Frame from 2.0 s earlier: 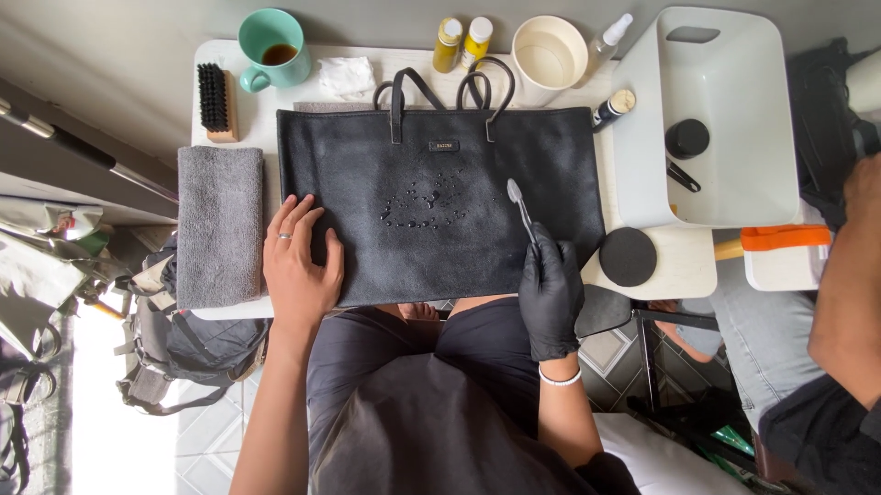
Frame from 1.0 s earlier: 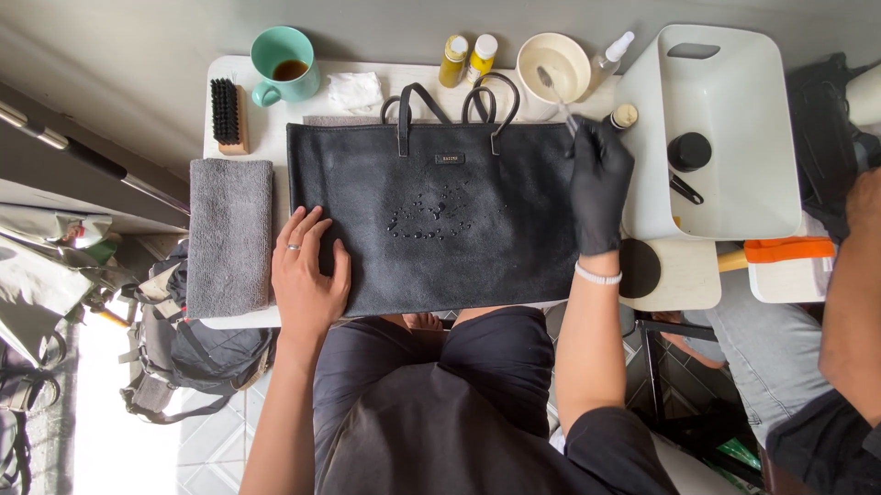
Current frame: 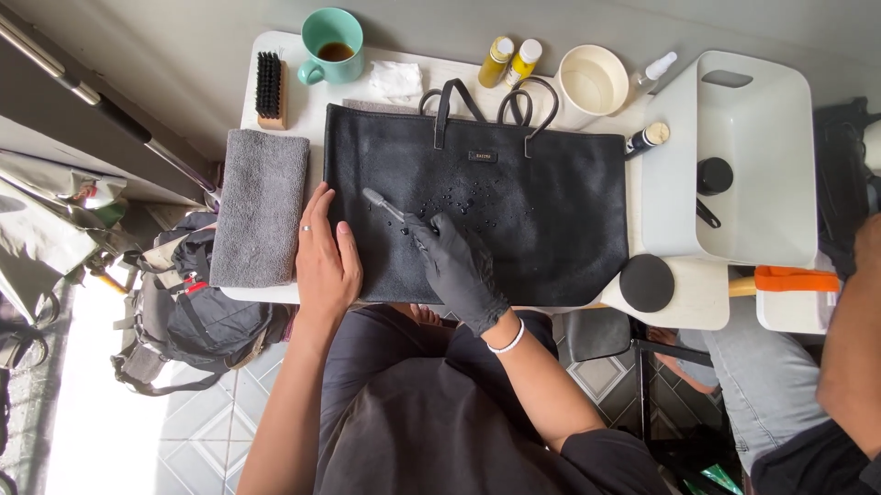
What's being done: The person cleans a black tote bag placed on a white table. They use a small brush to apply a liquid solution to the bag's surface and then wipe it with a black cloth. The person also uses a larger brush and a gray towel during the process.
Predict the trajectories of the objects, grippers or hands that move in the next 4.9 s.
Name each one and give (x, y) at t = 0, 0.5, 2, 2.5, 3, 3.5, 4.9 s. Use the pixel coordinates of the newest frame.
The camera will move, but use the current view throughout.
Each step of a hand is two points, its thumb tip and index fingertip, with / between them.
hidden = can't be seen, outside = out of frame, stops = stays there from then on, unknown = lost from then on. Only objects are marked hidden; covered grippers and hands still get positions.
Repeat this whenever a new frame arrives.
small gray toothbrush: (399, 214) (447, 188) (591, 159) (415, 215) (428, 182) (400, 157) (611, 107)
right hand: (422, 247)/(405, 222) (464, 220)/(455, 195) (590, 144)/(576, 149) (442, 242)/(424, 222) (449, 212)/(436, 186) (424, 189)/(414, 169) (628, 120)/(612, 130)

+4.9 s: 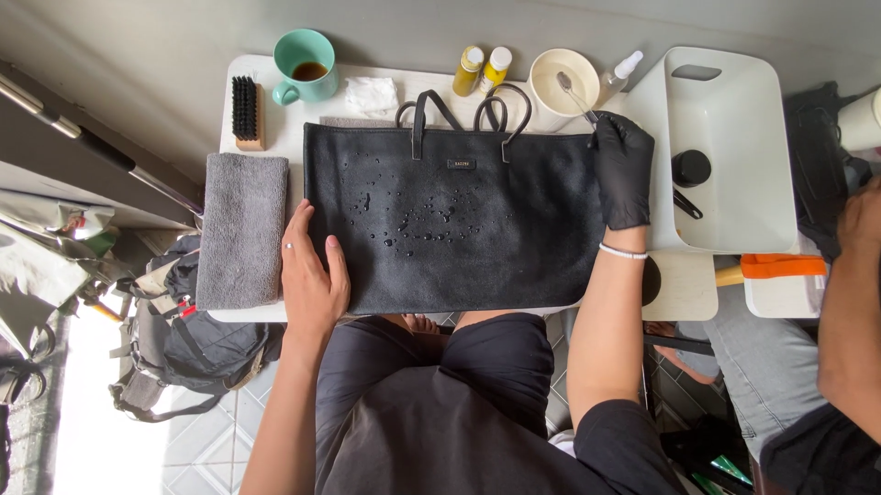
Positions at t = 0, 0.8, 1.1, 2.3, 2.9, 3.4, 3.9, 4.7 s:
small gray toothbrush: (582, 106) (423, 168) (403, 163) (380, 192) (456, 161) (568, 108) (467, 201) (357, 273)
left hand: (329, 238)/(311, 207) (330, 238)/(311, 208) (330, 239)/(311, 209) (328, 244)/(282, 208) (331, 241)/(289, 206) (331, 242)/(297, 207) (307, 246)/(290, 209) (259, 258)/(279, 209)
right hand: (600, 117)/(584, 129) (445, 196)/(431, 170) (430, 186)/(413, 161) (405, 225)/(390, 196) (464, 177)/(456, 157) (578, 116)/(574, 106) (489, 222)/(477, 217) (378, 301)/(369, 275)

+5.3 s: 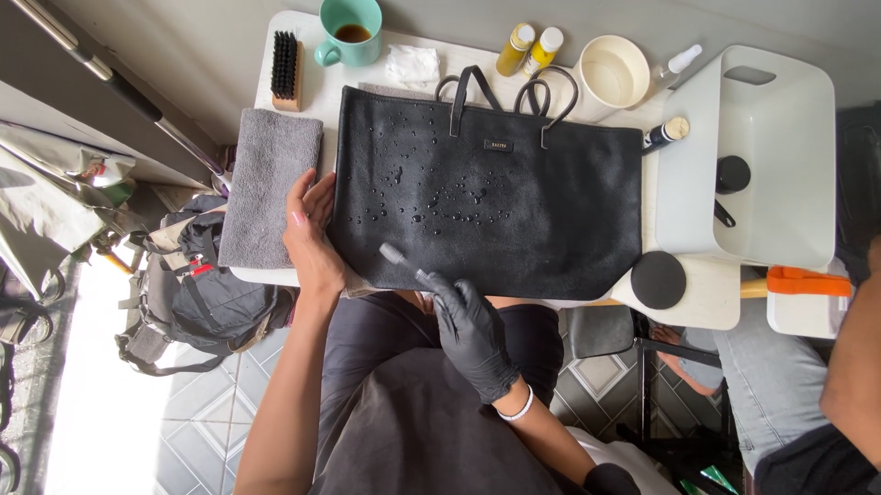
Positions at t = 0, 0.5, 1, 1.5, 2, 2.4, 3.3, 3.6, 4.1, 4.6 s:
small gray toothbrush: (420, 275) (410, 254) (428, 219) (392, 221) (622, 97) (625, 99) (440, 277) (454, 277) (483, 266) (503, 265)
left hand: (289, 214)/(310, 171) (295, 212)/(310, 169) (295, 212)/(308, 173) (295, 209)/(309, 172) (297, 208)/(309, 172) (301, 206)/(310, 172) (305, 202)/(312, 169) stops
right hand: (436, 299)/(428, 275) (425, 285)/(428, 256) (446, 246)/(441, 222) (413, 246)/(403, 217) (634, 109)/(633, 101) (647, 108)/(627, 120) (451, 302)/(450, 280) (468, 304)/(462, 280) (496, 290)/(498, 273) (515, 291)/(519, 276)

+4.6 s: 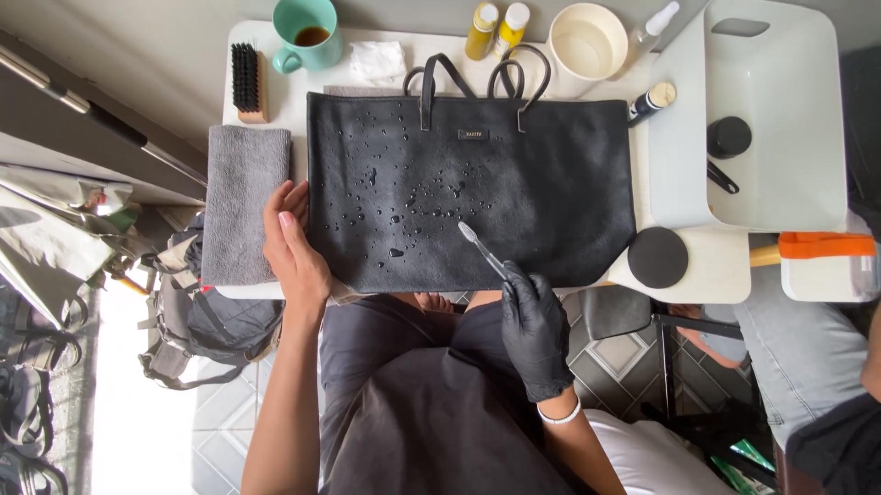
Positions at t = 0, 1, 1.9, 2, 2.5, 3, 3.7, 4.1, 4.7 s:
small gray toothbrush: (490, 258) (596, 71) (484, 143) (491, 143) (531, 163) (569, 190) (606, 70) (557, 204) (524, 208)
left hand: (279, 215)/(288, 184) (282, 214)/(291, 185) (282, 214)/(296, 186) (282, 214)/(295, 185) (284, 213)/(296, 186) (287, 212)/(298, 186) (289, 212)/(303, 189) stops
right hand: (504, 284)/(508, 269) (608, 78)/(604, 76) (502, 170)/(499, 154) (507, 173)/(503, 154) (544, 189)/(540, 166) (579, 219)/(577, 198) (634, 76)/(610, 80) (573, 239)/(565, 232) (541, 246)/(537, 216)

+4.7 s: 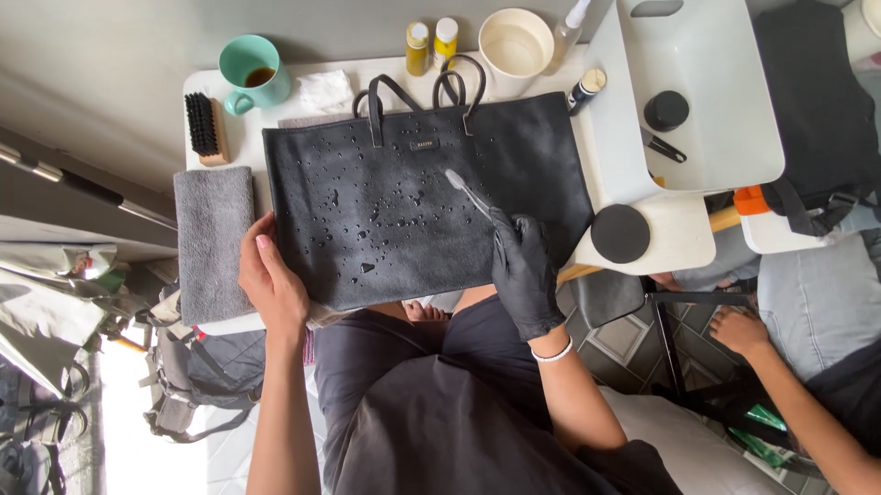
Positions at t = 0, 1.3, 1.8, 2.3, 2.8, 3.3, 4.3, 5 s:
small gray toothbrush: (479, 202) (465, 272) (543, 95) (532, 67) (520, 199) (552, 177) (549, 76) (542, 131)
right hand: (501, 236)/(493, 208) (488, 298)/(477, 276) (558, 126)/(556, 101) (551, 79)/(537, 77) (533, 224)/(533, 214) (558, 208)/(563, 193) (562, 100)/(561, 81) (560, 165)/(547, 153)

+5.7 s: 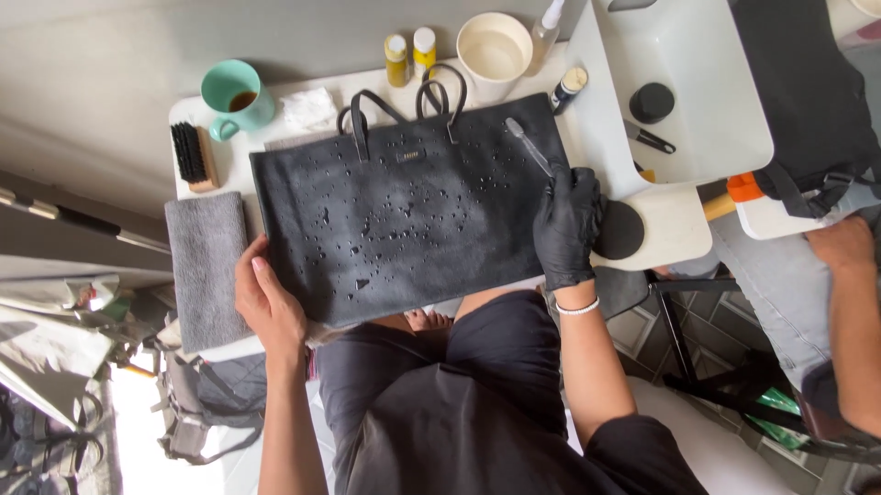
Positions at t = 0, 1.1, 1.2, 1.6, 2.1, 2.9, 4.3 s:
small gray toothbrush: (537, 155) (541, 116) (527, 79) (505, 63) (553, 172) (505, 261) (510, 78)
right hand: (549, 185)/(551, 162) (555, 142)/(553, 120) (545, 102)/(542, 84) (530, 68)/(519, 71) (566, 208)/(568, 194) (515, 288)/(516, 272) (527, 95)/(520, 82)

